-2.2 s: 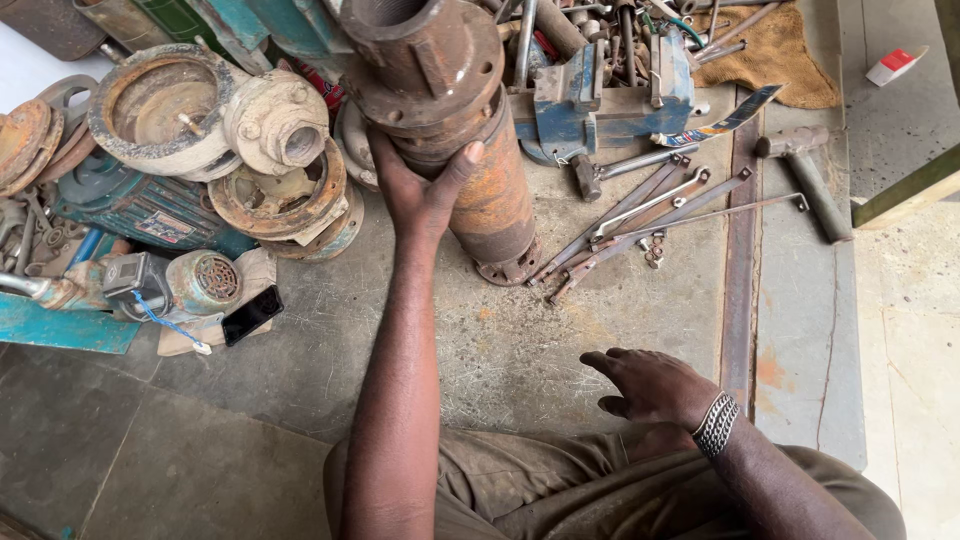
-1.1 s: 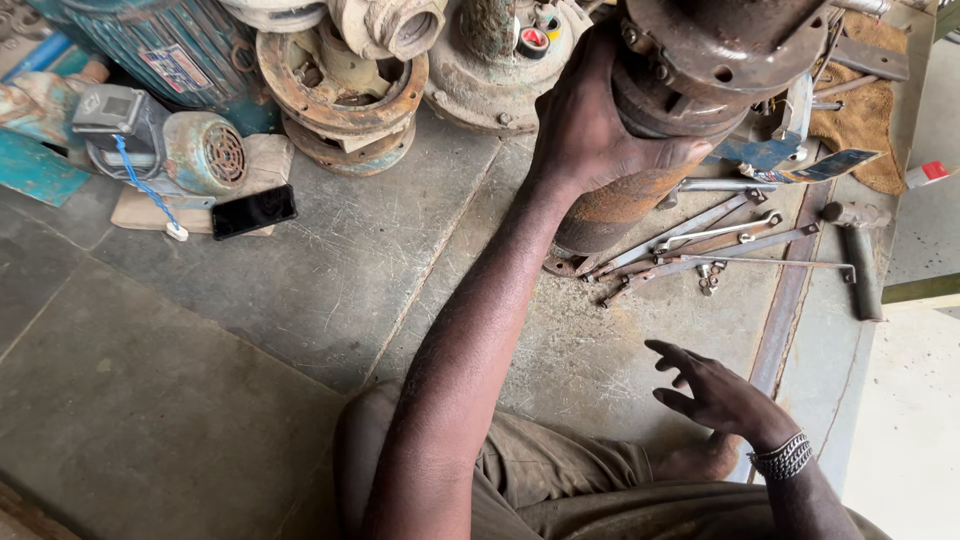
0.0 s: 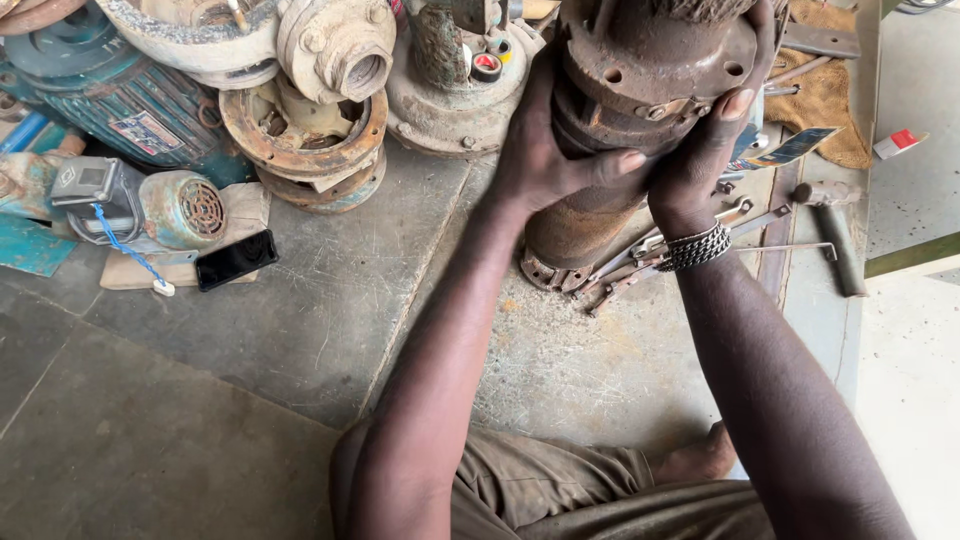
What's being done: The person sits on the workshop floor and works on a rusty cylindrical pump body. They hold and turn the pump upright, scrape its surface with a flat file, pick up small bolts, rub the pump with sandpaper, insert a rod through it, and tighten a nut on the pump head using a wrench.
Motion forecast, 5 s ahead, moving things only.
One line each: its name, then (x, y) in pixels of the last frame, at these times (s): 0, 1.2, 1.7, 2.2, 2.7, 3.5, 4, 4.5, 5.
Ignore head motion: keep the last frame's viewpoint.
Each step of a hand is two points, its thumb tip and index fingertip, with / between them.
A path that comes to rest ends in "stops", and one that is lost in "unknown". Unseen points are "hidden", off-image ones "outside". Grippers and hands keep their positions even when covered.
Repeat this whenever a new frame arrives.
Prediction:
rusty cylindrical pump body: (622, 127) (630, 126) (616, 114) (625, 98) (622, 104) (612, 109) (625, 103) stops
left hand: (629, 168)/(576, 31) (647, 142)/(568, 44) (620, 145)/(558, 45) (633, 146)/(555, 55) (633, 146)/(554, 56) (634, 148)/(557, 54) (590, 40)/outside (581, 38)/outside (580, 62)/outside
right hand: (741, 109)/(748, 32) (751, 88)/(720, 29) (719, 122)/outside (676, 105)/outside (656, 105)/outside (703, 15)/outside (711, 8)/outside (725, 14)/outside outside

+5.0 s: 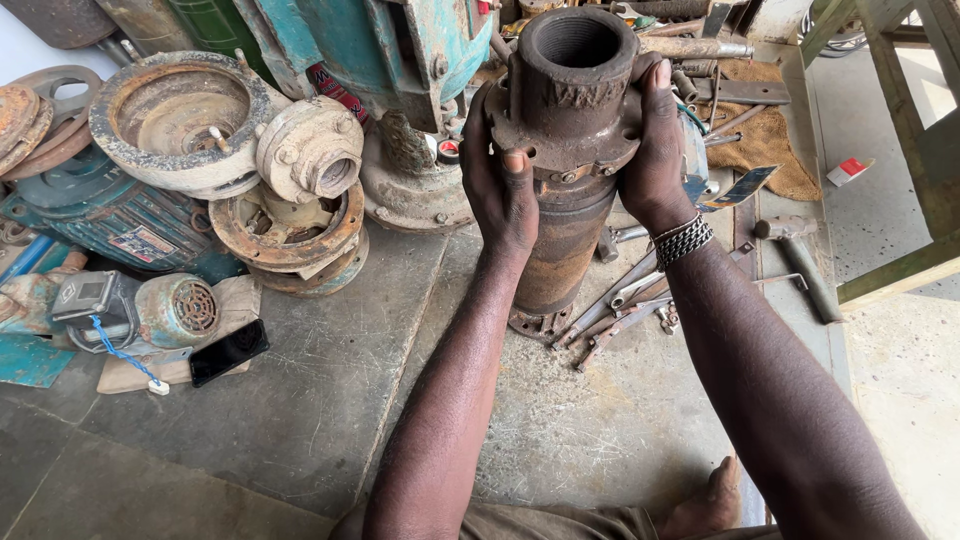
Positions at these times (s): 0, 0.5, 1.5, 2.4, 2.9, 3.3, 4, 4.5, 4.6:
rusty cylindrical pump body: (567, 177) (568, 173) (562, 175) (561, 180) (562, 182) (562, 183) (551, 185) (556, 193) (556, 193)
flat metal strap with hooked end: (694, 277) (694, 277) (694, 277) (694, 277) (694, 277) (694, 277) (700, 296) (693, 332) (664, 334)
left hand: (514, 153)/(478, 91) (524, 167)/(478, 92) (494, 150)/(485, 96) (489, 161)/(485, 114) (500, 169)/(483, 117) (507, 173)/(483, 125) (491, 178)/(455, 127) (551, 241)/(483, 197) (625, 331)/(599, 276)
right hand: (669, 74)/(612, 64) (659, 76)/(630, 43) (642, 78)/(599, 44) (652, 73)/(607, 58) (636, 77)/(602, 59) (620, 135)/(628, 108) (577, 336)/(571, 313) (772, 300)/(779, 291) (768, 297)/(769, 288)

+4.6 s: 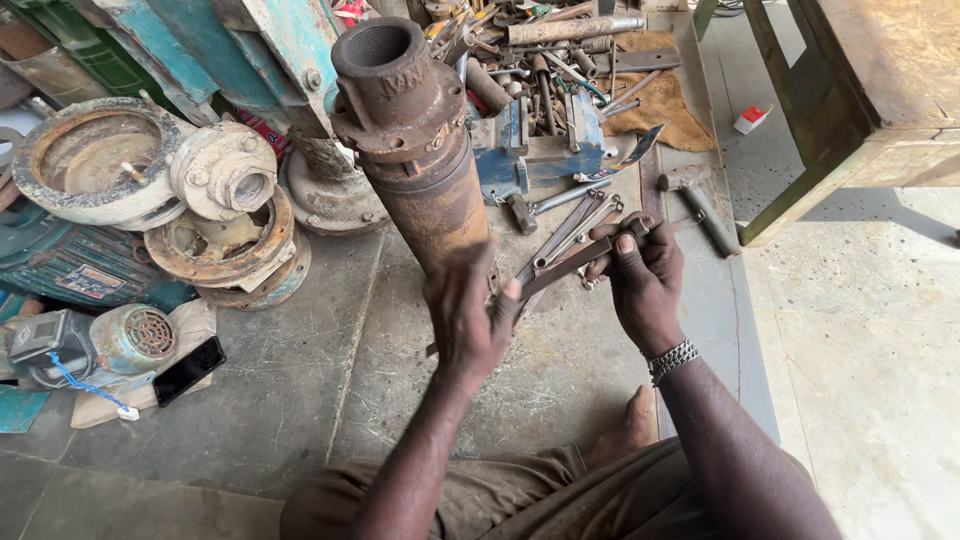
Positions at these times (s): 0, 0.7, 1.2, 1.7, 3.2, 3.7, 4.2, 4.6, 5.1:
flat metal strap with hooked end: (540, 280) (420, 317) (421, 315) (424, 318) (426, 291) (422, 299) (420, 299) (418, 307) (423, 316)
left hand: (511, 284)/(478, 239) (452, 335)/(464, 307) (458, 337)/(463, 308) (455, 335)/(462, 307) (459, 329)/(452, 324) (456, 333)/(451, 326) (460, 333)/(453, 329) (458, 341)/(456, 332) (462, 345)/(458, 342)
right hand: (623, 235)/(624, 227) (559, 287)/(552, 286) (559, 300)/(558, 295) (552, 299)/(552, 302) (536, 292)/(540, 302) (550, 295)/(549, 292) (548, 300)/(550, 303) (551, 309)/(550, 298) (554, 314)/(549, 322)

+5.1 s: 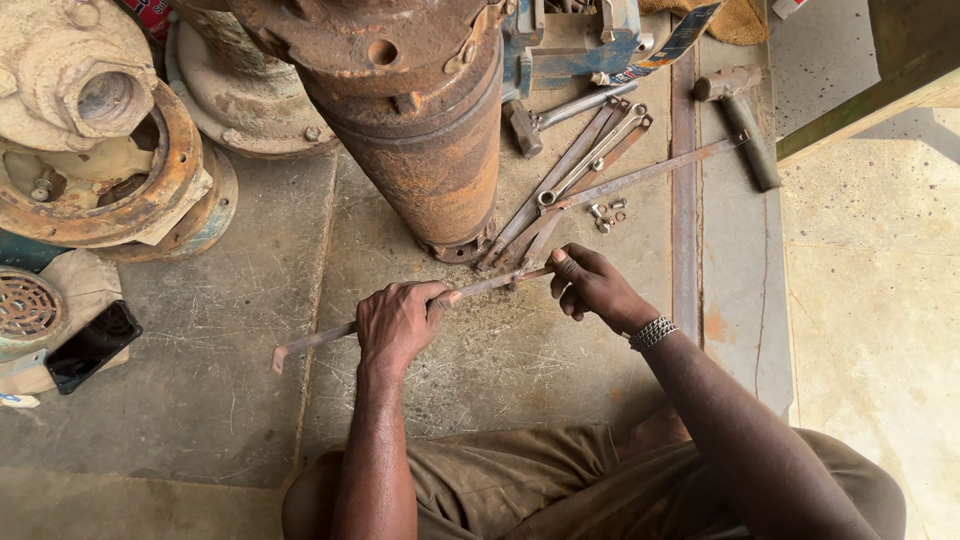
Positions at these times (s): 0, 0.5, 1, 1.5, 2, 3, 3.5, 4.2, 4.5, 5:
flat metal strap with hooked end: (417, 307) (428, 307) (411, 311) (394, 309) (395, 324) stops
flat metal strap with hooked end: (546, 228) (546, 228) (546, 228) (549, 233) (614, 213) (553, 266) (444, 290) (441, 294) stops
left hand: (451, 301)/(444, 296) (451, 302)/(448, 298) (442, 310)/(432, 305) (403, 318)/(399, 304) (490, 296)/(484, 285) (525, 299)/(513, 271) (462, 296)/(433, 290) (456, 299)/(425, 302) stops
right hand: (561, 262)/(554, 271) (557, 260)/(555, 260) (582, 268)/(569, 241) (520, 290)/(518, 271) (619, 192)/(613, 193) (718, 175)/(683, 196) (596, 240)/(590, 241) (585, 241)/(583, 240) stops

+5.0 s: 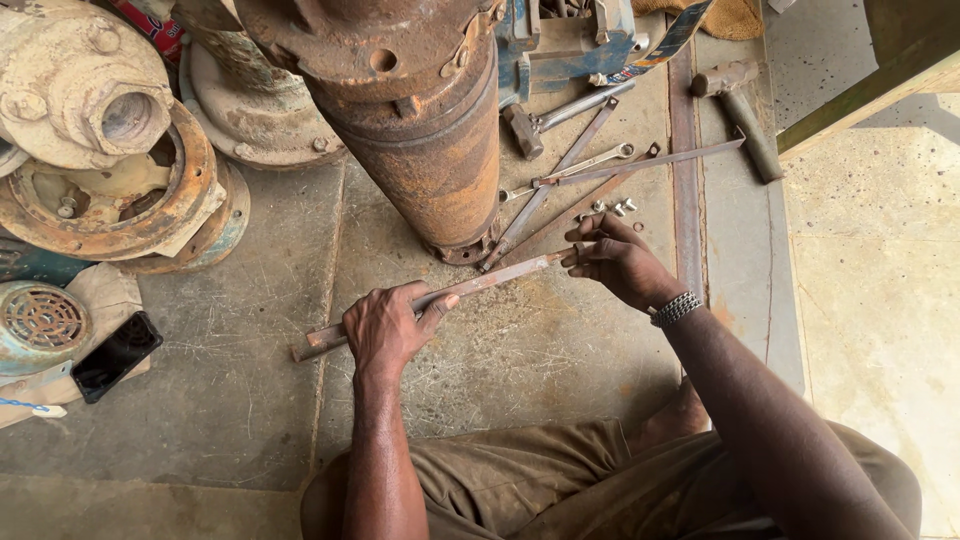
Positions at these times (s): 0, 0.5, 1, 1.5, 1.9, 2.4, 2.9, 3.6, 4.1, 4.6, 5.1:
flat metal strap with hooked end: (444, 295) (431, 308) (431, 327) (434, 335) stops
bent rusty metal strap: (581, 202) (581, 202) (590, 204) (580, 219) (722, 128) (413, 354) (107, 474) stops
flat metal strap with hooked end: (550, 180) (550, 180) (550, 180) (550, 180) (550, 180) (550, 180) (550, 180) (550, 180) (550, 180) (558, 176) (584, 107)
left hand: (456, 302)/(429, 303) (452, 312)/(426, 315) (426, 345)/(420, 332) (411, 340)/(410, 336) (425, 330)/(419, 328) (282, 299)/(274, 304) (333, 285)/(326, 282) (468, 332)/(460, 289) (467, 311)/(458, 278) (464, 291)/(456, 272) (469, 283)/(462, 265)
right hand: (592, 243)/(585, 235) (574, 254)/(570, 252) (561, 231)/(542, 210) (558, 210)/(566, 214) (737, 96)/(713, 114) (467, 305)/(452, 326) (463, 338)/(460, 335) (557, 251)/(546, 230) (497, 268)/(477, 247) (506, 234)/(508, 227) (567, 120)/(576, 118)

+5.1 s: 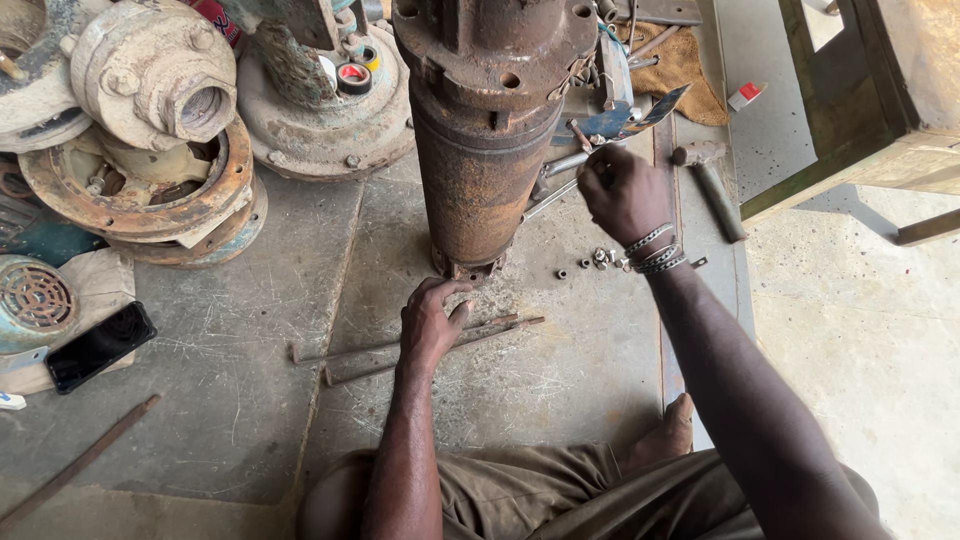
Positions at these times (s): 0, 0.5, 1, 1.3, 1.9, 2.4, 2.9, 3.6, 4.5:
flat metal strap with hooked end: (593, 158) (681, 184) (517, 320) (452, 325) (438, 325) (436, 325) (433, 329) (406, 337) (409, 346)
flat metal strap with hooked end: (640, 220) (640, 220) (640, 220) (640, 220) (640, 220) (640, 220) (640, 220) (640, 220) (638, 254)
left hand: (470, 306)/(465, 288) (497, 300)/(490, 283) (556, 320)/(541, 290) (503, 315)/(480, 322) (488, 315)/(460, 330) (485, 318)/(459, 333) (487, 321)/(460, 331) (430, 339)/(428, 330) (545, 302)/(536, 272)
right hand: (582, 165)/(587, 165) (849, 172)/(812, 216) (647, 241)/(630, 267) (574, 274)/(574, 282) (560, 287)/(556, 292) (569, 294)/(563, 280) (556, 289)/(550, 286) (596, 266)/(601, 256) (611, 269)/(609, 272)

